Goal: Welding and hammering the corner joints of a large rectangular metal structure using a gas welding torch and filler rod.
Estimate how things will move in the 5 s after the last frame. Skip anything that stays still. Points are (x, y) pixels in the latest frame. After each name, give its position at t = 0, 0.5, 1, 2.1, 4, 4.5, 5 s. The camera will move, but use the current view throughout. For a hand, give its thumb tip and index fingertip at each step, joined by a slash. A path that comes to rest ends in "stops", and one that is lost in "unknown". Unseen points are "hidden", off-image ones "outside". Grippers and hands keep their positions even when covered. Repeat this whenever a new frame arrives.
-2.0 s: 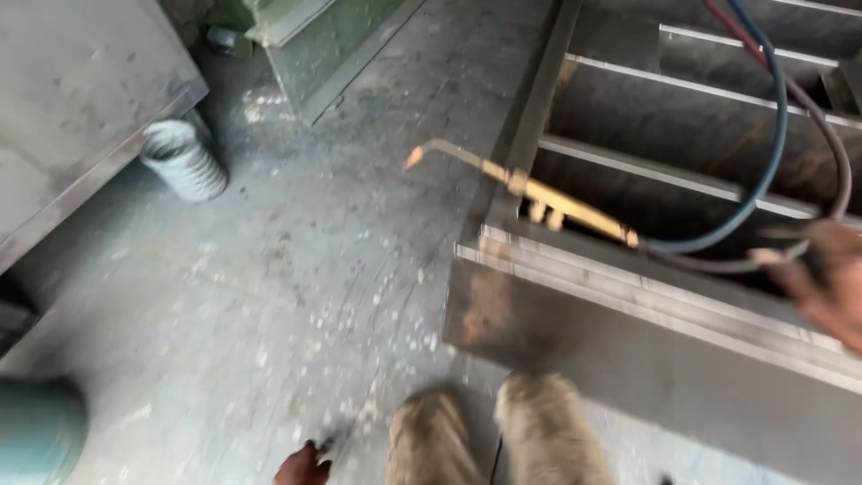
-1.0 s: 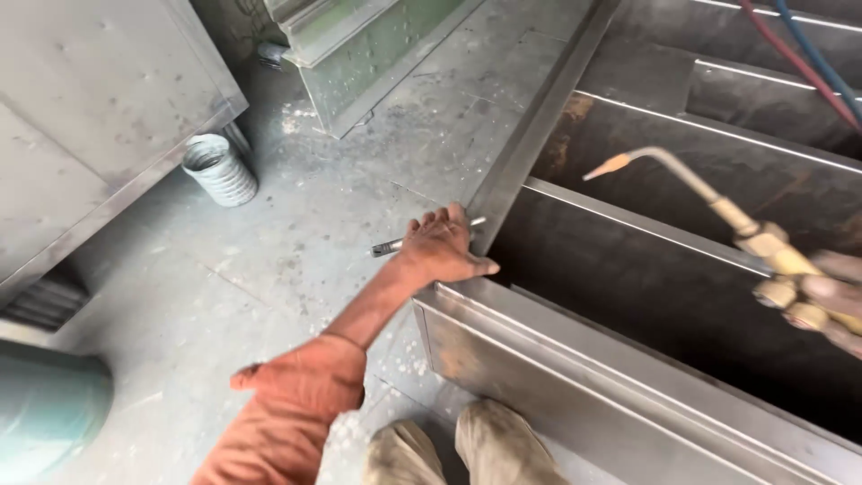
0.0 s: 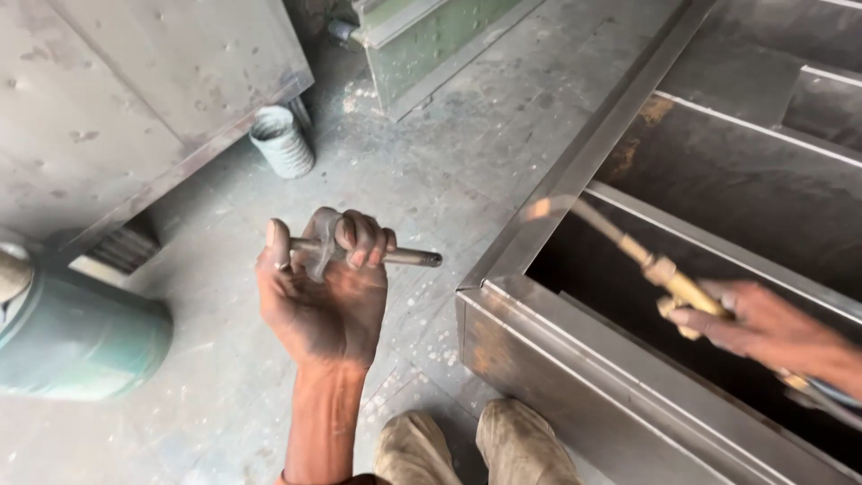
brass gas welding torch: (660, 271) (634, 304) (637, 300) (640, 295) (414, 289) (487, 192) (542, 141)
metal spark lighter: (353, 251) (445, 246) (465, 247) (476, 250) hidden hidden hidden
left hand: (261, 227)/(336, 252) (376, 213)/(426, 235) (432, 222)/(457, 228) (439, 221)/(467, 230) unknown
right hand: (672, 320)/(676, 316) (675, 355)/(695, 350) (665, 358)/(674, 342) (659, 333)/(693, 345) (522, 370)/(480, 309) (523, 272)/(499, 230) (585, 220)/(571, 174)

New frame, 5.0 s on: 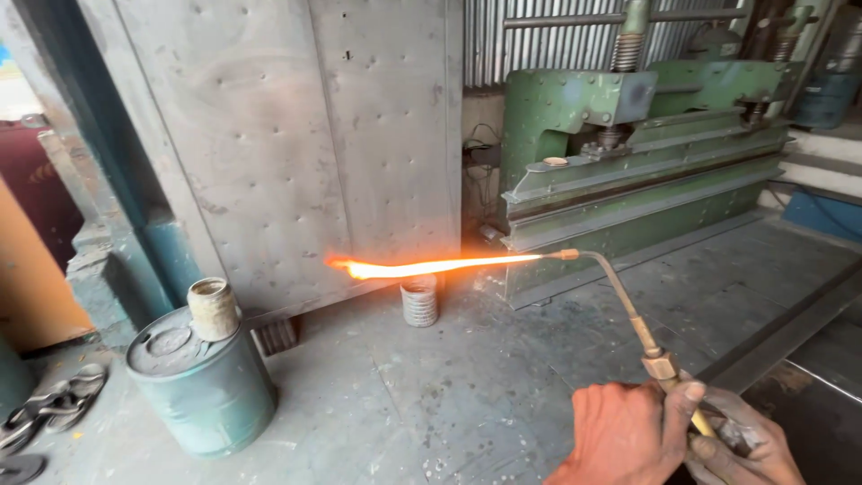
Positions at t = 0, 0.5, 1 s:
brass gas welding torch: (660, 364) (661, 364) (613, 379)
left hand: (696, 389)/(663, 414) (695, 383)/(671, 414) (631, 385)/(628, 441)
right hand: (697, 441)/(686, 393) (707, 427)/(693, 393) (668, 429)/(645, 398)

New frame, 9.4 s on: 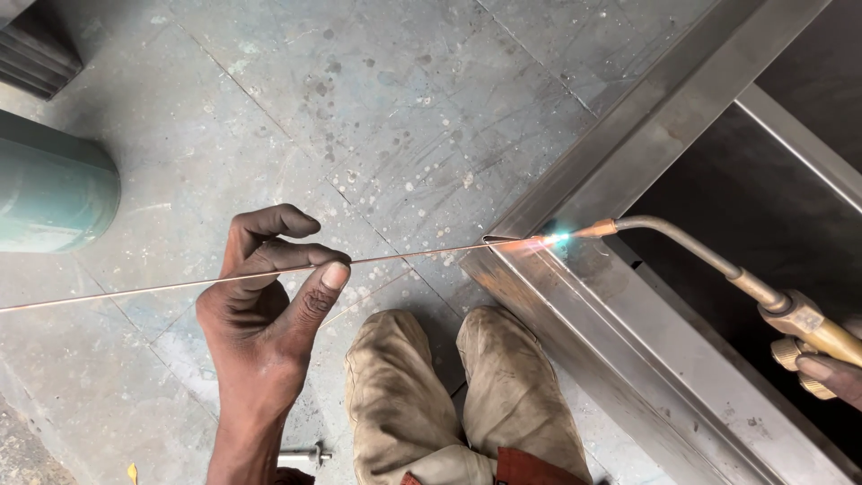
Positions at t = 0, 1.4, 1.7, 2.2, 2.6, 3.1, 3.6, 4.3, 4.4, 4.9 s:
brass gas welding torch: (789, 313) (765, 305) (762, 304) (759, 302) (757, 304) (757, 304) (773, 304) (763, 305) (759, 307) (801, 287)
thin copper filler rod: (256, 275) (242, 286) (249, 288) (254, 285) (265, 278) (268, 276) (276, 276) (261, 273) stops
left hand: (347, 275)/(338, 258) (353, 283)/(345, 268) (356, 284)/(349, 269) (361, 284)/(353, 268) (360, 280)/(354, 265) (360, 277)/(354, 264) (362, 278)/(355, 263) (346, 274)/(341, 264) stops
right hand: (804, 332)/(788, 315) (772, 357)/(762, 333) (768, 356)/(767, 335) (765, 360)/(768, 338) (769, 365)/(764, 336) (766, 361)/(764, 340) (778, 355)/(766, 326) (766, 359)/(763, 337) (761, 355)/(763, 335) (794, 336)/(786, 334)

